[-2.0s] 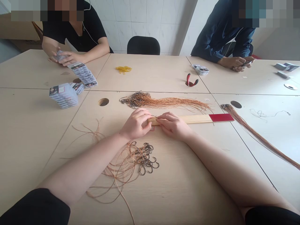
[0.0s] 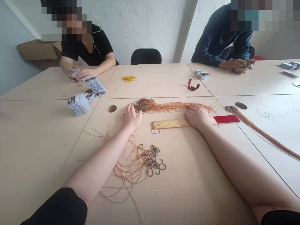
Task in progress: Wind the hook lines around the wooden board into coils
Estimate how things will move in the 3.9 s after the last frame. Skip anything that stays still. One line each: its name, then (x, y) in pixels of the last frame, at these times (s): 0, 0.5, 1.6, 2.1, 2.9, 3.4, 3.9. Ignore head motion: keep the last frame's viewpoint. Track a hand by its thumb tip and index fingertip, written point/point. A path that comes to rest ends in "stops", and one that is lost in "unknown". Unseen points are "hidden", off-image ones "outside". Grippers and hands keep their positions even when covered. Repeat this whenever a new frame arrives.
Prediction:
orange line with fishing hook: hidden hidden hidden hidden (155, 148) (159, 149) (169, 146)
left hand: (140, 110)/(135, 105) (140, 111)/(135, 105) (151, 123)/(155, 117) (153, 125)/(157, 120) (159, 132)/(159, 124) (159, 132)/(160, 121) (159, 133)/(160, 124)
right hand: (189, 112)/(188, 111) (188, 113)/(189, 113) (166, 131)/(161, 128) (157, 148)/(155, 150) (161, 148)/(161, 150) (165, 148)/(163, 150) (177, 143)/(175, 145)

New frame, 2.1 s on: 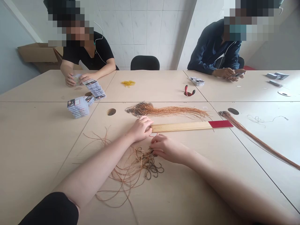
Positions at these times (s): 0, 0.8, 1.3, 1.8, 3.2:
orange line with fishing hook: hidden (153, 151) (157, 152) (167, 149) (181, 130)
left hand: (152, 129)/(156, 123) (157, 135)/(157, 128) (158, 136)/(158, 125) (158, 136)/(159, 128) (159, 132)/(159, 130)
right hand: (156, 151)/(154, 153) (159, 151)/(159, 153) (163, 151)/(162, 153) (175, 146)/(173, 148) (161, 132)/(160, 133)

